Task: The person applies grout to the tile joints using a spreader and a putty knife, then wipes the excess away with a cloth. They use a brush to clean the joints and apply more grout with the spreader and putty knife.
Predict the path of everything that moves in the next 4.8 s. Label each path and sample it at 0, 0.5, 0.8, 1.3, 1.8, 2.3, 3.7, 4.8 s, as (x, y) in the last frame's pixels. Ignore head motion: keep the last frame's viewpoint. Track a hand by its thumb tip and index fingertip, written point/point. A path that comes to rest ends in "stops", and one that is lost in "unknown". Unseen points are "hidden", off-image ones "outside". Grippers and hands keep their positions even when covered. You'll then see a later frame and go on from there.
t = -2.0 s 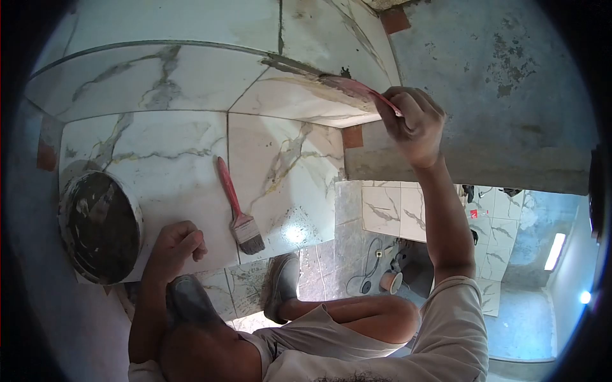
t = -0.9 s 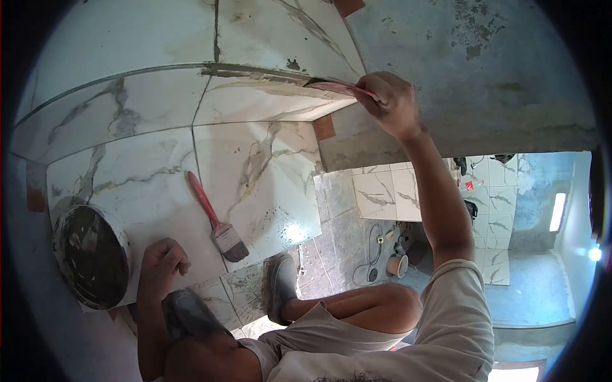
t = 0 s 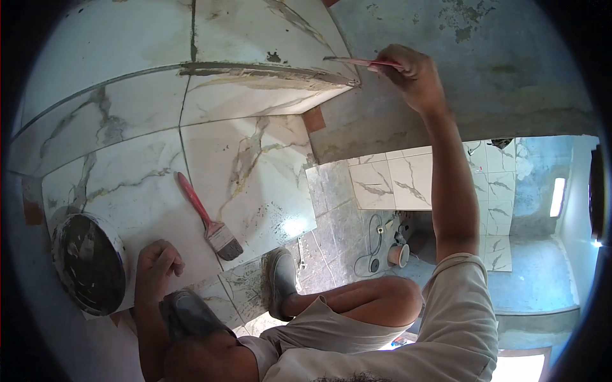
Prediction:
red plastic grout spreader: (361, 62) (358, 85) (324, 138) (347, 153) (344, 124) (322, 97) (302, 107) (350, 94)
left hand: (172, 247)/(174, 259) (174, 248)/(177, 260) (294, 222)/(293, 197) (331, 147)/(333, 152) (297, 179)/(287, 183) (210, 239)/(206, 235) (197, 243)/(196, 236) (199, 234)/(198, 234)
right hand: (377, 67)/(379, 62) (369, 103)/(376, 98) (346, 163)/(355, 161) (344, 186)/(355, 141) (337, 147)/(361, 120) (315, 113)/(319, 95) (293, 138)/(322, 103) (331, 113)/(359, 92)

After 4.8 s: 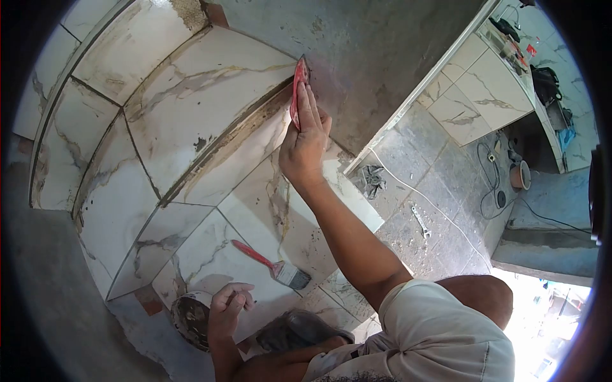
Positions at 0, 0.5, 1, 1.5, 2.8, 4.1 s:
red plastic grout spreader: (298, 93) (303, 92) (262, 123) (228, 155) (174, 217) (189, 258)
left hand: (242, 291)/(251, 286) (244, 290)/(253, 285) (242, 292)/(250, 287) (236, 301)/(244, 294) (159, 232)/(165, 222) (177, 267)/(182, 254)
right hand: (299, 124)/(302, 83) (311, 120)/(305, 83) (278, 153)/(266, 112) (238, 188)/(226, 148) (188, 225)/(166, 225) (206, 261)/(178, 254)

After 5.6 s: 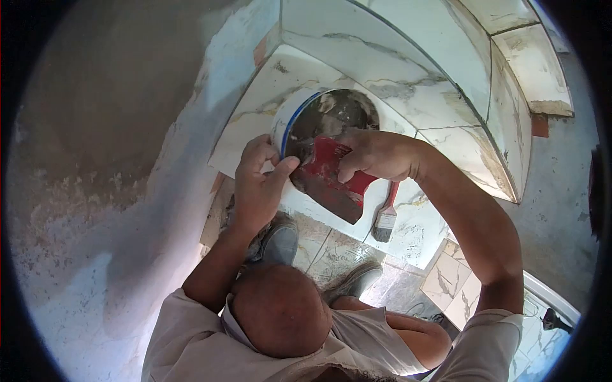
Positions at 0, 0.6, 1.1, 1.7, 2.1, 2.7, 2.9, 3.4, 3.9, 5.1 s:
red plastic grout spreader: (331, 178) (453, 148) (449, 124) (442, 122) (455, 123) (432, 104) (428, 95) (421, 86) (416, 115) (432, 105)
left hand: (291, 158)/(276, 159) (228, 144)/(230, 152) (235, 143)/(222, 153) (273, 235)/(264, 245) (286, 250)/(275, 256) (293, 256)/(280, 260) (293, 257)/(280, 260) (294, 256)/(280, 259) (320, 229)/(327, 227) (419, 88)/(418, 89)
right hand: (344, 175)/(335, 171) (432, 160)/(440, 135) (429, 132)/(433, 109) (420, 131)/(425, 105) (424, 133)/(441, 108) (405, 110)/(413, 86) (409, 105)/(409, 80) (391, 102)/(425, 78) (387, 127)/(397, 105) (397, 107)/(422, 94)

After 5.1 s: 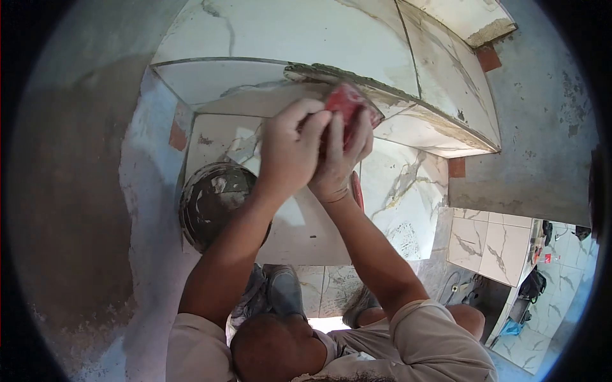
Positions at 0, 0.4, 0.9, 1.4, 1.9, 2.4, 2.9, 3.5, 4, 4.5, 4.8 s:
red plastic grout spreader: (346, 115) (294, 90) (295, 92) (346, 144) (368, 98) (247, 113) (266, 93) (262, 98) (262, 115) (227, 97) (197, 115)
left hand: (319, 108)/(321, 108) (272, 90)/(273, 93) (256, 86)/(267, 87) (314, 153)/(318, 155) (279, 220)/(285, 203) (188, 136)/(202, 120) (232, 91)/(238, 90) (227, 99)/(236, 97) (237, 121)/(240, 123) (179, 165)/(176, 149) (153, 163)/(153, 149)
right hand: (314, 134)/(331, 109) (267, 128)/(286, 91) (282, 117)/(270, 91) (349, 170)/(348, 139) (397, 94)/(384, 90) (245, 153)/(221, 119) (257, 118)/(239, 92) (255, 129)/(236, 103) (251, 151)/(251, 116) (211, 127)/(235, 77) (195, 151)/(182, 110)

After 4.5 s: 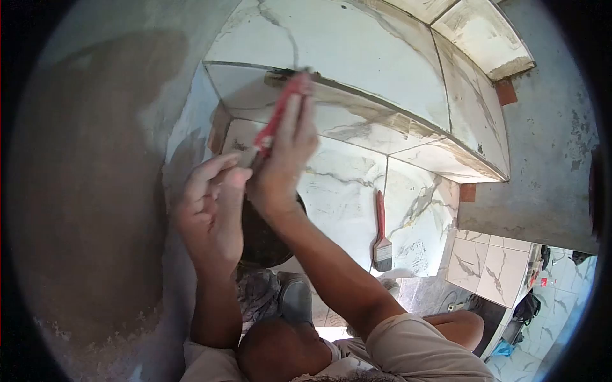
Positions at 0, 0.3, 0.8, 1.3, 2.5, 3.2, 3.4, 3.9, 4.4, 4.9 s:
red plastic grout spreader: (285, 110) (255, 124) (283, 97) (327, 126) (263, 98) (245, 88) (232, 126) (264, 29) (484, 134) (430, 184)
left hand: (243, 174)/(238, 156) (214, 168)/(211, 153) (246, 88)/(260, 86) (309, 132)/(310, 134) (232, 100)/(247, 88) (235, 106)/(238, 105) (248, 174)/(234, 138) (323, 249)/(323, 203) (319, 241)/(318, 204) (418, 231)/(419, 199)
right hand: (262, 136)/(298, 92) (246, 158)/(242, 116) (269, 126)/(259, 98) (294, 152)/(314, 119) (249, 129)/(238, 102) (235, 123)/(257, 92) (252, 153)/(235, 108) (289, 20)/(264, 31) (501, 144)/(483, 135) (424, 201)/(431, 181)

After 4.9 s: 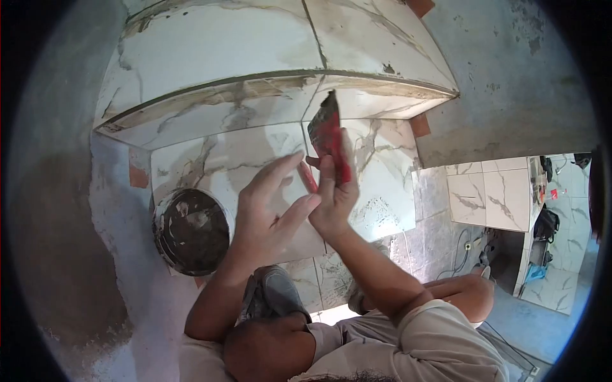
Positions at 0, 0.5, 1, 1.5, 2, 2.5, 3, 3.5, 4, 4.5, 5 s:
red plastic grout spreader: (328, 134) (315, 105) (317, 95) (299, 95) (304, 95) (281, 108) (297, 110) (308, 104) (266, 113) (343, 126) (313, 109)
left hand: (312, 195)/(302, 158) (299, 128)/(291, 114) (296, 120)/(291, 111) (279, 108)/(275, 100) (290, 120)/(283, 110) (264, 121)/(260, 112) (282, 127)/(278, 116) (302, 135)/(293, 118) (273, 154)/(262, 133) (303, 231)/(297, 208) (327, 237)/(319, 218)
right hand: (325, 157)/(331, 131) (275, 114)/(311, 97) (273, 116)/(305, 93) (263, 104)/(298, 85) (271, 118)/(303, 96) (254, 117)/(286, 99) (269, 122)/(302, 105) (286, 126)/(317, 103) (247, 130)/(269, 101) (356, 149)/(332, 138) (333, 122)/(307, 117)

